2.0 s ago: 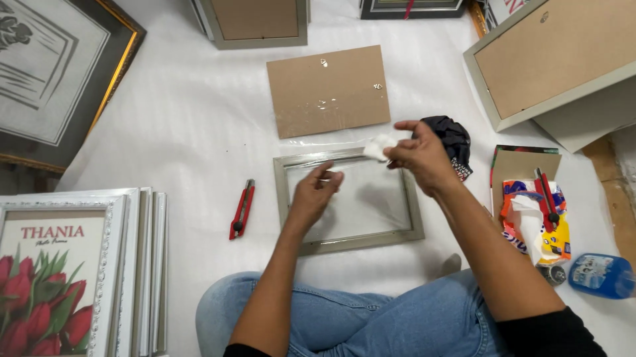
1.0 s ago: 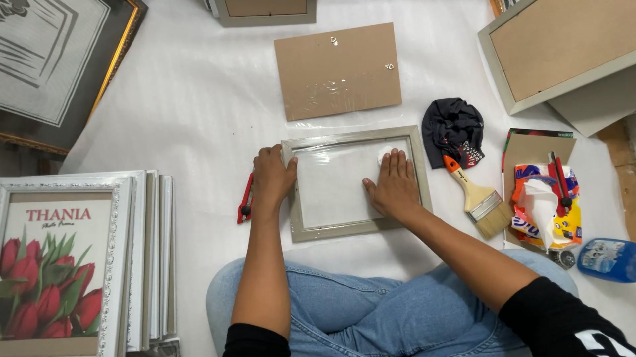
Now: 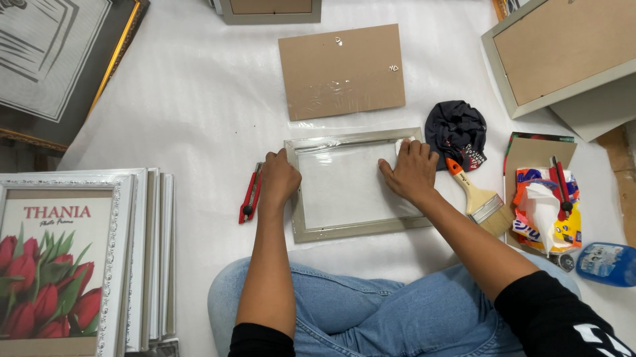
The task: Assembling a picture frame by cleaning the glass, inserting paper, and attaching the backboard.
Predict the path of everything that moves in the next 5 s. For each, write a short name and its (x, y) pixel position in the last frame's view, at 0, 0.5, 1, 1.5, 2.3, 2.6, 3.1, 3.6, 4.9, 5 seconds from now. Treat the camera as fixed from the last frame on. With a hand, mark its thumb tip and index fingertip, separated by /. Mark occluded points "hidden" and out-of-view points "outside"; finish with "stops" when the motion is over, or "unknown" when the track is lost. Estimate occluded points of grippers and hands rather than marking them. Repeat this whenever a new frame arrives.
white folded tissue: (403, 145) (363, 150) (304, 161) (399, 151) (326, 173) (379, 168) (381, 172) (314, 184) (367, 181) (363, 176)
right hand: (380, 159)/(407, 143) (334, 177)/(360, 155) (296, 191)/(304, 164) (376, 168)/(398, 154) (307, 200)/(323, 175) (362, 188)/(380, 170) (344, 190)/(378, 175) (286, 217)/(304, 190) (326, 205)/(345, 180) (337, 205)/(358, 178)

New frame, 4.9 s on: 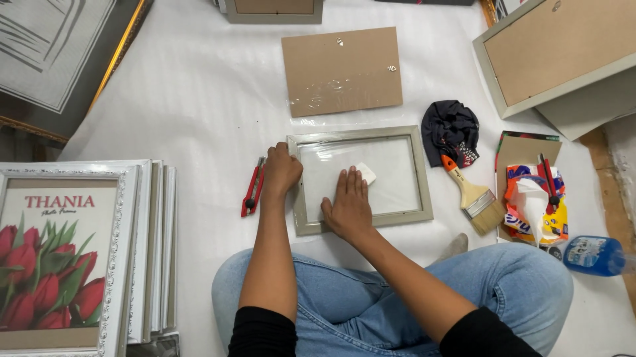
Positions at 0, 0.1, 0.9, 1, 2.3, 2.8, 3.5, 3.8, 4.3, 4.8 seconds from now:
white folded tissue: (365, 175) (361, 170) (309, 179) (318, 185) (373, 194) (409, 187) (401, 190) (398, 195) (365, 197) (359, 197)
right hand: (325, 198)/(344, 173) (336, 198)/(356, 172) (303, 210)/(311, 183) (308, 213)/(318, 185) (356, 215)/(374, 194) (396, 210)/(406, 192) (378, 202)/(382, 191) (395, 203)/(404, 198) (365, 205)/(368, 205) (363, 206)/(364, 205)

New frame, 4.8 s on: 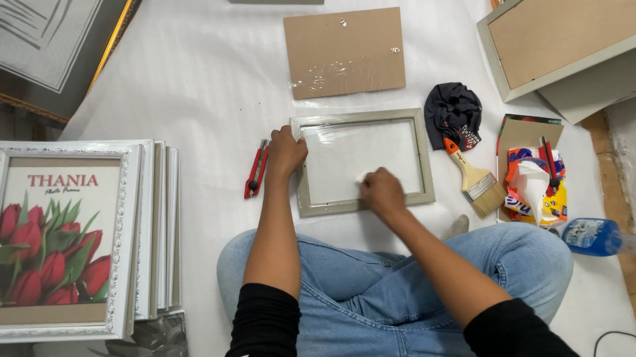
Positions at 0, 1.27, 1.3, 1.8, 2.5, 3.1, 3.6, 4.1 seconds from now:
white folded tissue: (362, 178) hidden hidden (379, 156) (401, 127) stops
paintbrush with orange-tipped handle: (474, 177) (474, 177) (474, 177) (474, 177) (474, 177) (431, 142) (336, 177) (346, 192)
left hand: (301, 142)/(289, 132) (304, 142)/(291, 133) (304, 142)/(290, 133) (305, 141)/(290, 133) (304, 139)/(290, 131) (302, 152)/(286, 146) stops
right hand: (365, 188)/(366, 187) (411, 184)/(413, 184) (411, 184)/(413, 184) (382, 161)/(384, 161) (438, 148)/(451, 130) (428, 121)/(432, 129) (340, 167)/(336, 171) (344, 176)/(345, 185)

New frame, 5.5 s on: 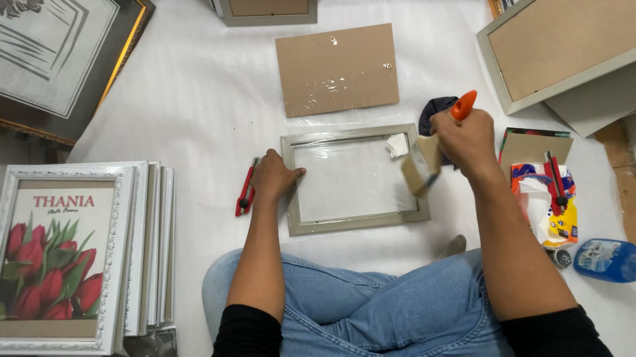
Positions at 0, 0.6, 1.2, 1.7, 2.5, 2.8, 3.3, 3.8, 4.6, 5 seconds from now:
white folded tissue: (396, 146) (396, 145) (417, 138) (437, 131) stops
paintbrush with orange-tipped handle: (432, 149) (412, 147) (439, 128) (417, 164) (357, 175) (324, 175) (317, 161) (379, 148) (402, 152) (406, 161)
left hand: (302, 171)/(280, 165) (304, 171)/(281, 165) (304, 172)/(282, 164) (302, 172)/(281, 165) (300, 167)/(280, 165) (295, 161)/(279, 165) stops
right hand: (436, 120)/(437, 133) (401, 157)/(412, 151) (442, 110)/(444, 115) (422, 157)/(428, 170) (359, 179)/(360, 178) (334, 172)/(330, 167) (328, 162)/(324, 153) (394, 162)/(388, 149) (401, 154)/(402, 160) (404, 163)/(410, 169)

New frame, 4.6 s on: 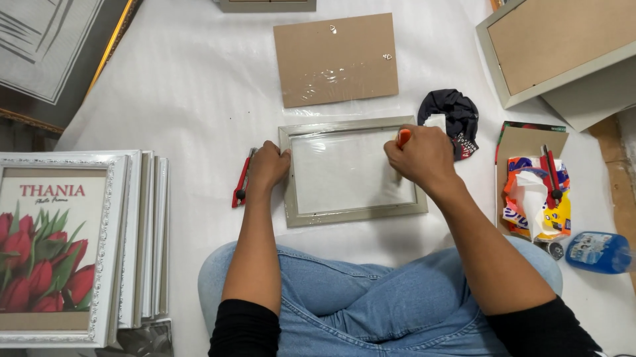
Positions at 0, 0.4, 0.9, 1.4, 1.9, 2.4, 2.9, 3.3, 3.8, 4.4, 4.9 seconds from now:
paintbrush with orange-tipped handle: (401, 144) (405, 153) (354, 176) (334, 171) (325, 147) (391, 145) (411, 134) (340, 182) (463, 148) (455, 176) (451, 176)
right hand: (399, 146)/(401, 153) (403, 156)/(409, 162) (354, 181)/(357, 183) (338, 173)/(339, 172) (330, 147)/(329, 145) (388, 151)/(391, 148) (411, 143)/(410, 143) (341, 185)/(338, 181) (455, 159)/(452, 156) (442, 171)/(454, 165) (443, 168)/(452, 161)

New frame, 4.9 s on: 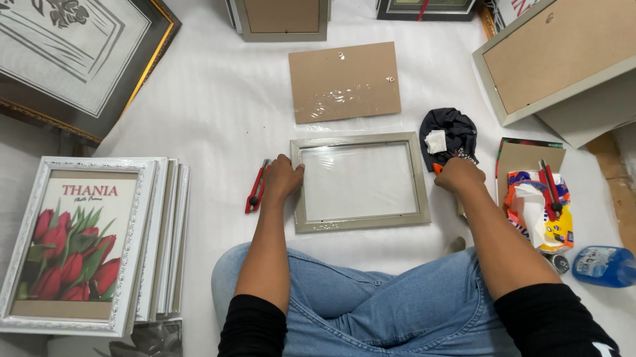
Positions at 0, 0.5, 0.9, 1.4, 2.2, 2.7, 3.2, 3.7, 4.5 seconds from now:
paper insert with grayscale tulip print: (119, 342) (119, 342) (119, 342) (119, 342) (119, 342) outside outside outside (317, 181)
left hand: (301, 167)/(289, 167) (323, 192)/(303, 165) (231, 286)/(213, 269) (187, 341)/(154, 346) (196, 337)/(168, 340) (185, 344)/(176, 343) (169, 356)/outside outside (243, 183)/(242, 174)
right hand: (444, 182)/(453, 175) (376, 219)/(373, 199) (256, 287)/(250, 268) (179, 355)/(176, 347) (198, 313)/(184, 304) (196, 309)/(187, 305) outside/(183, 344) (169, 342)/(164, 345) (407, 168)/(387, 162)

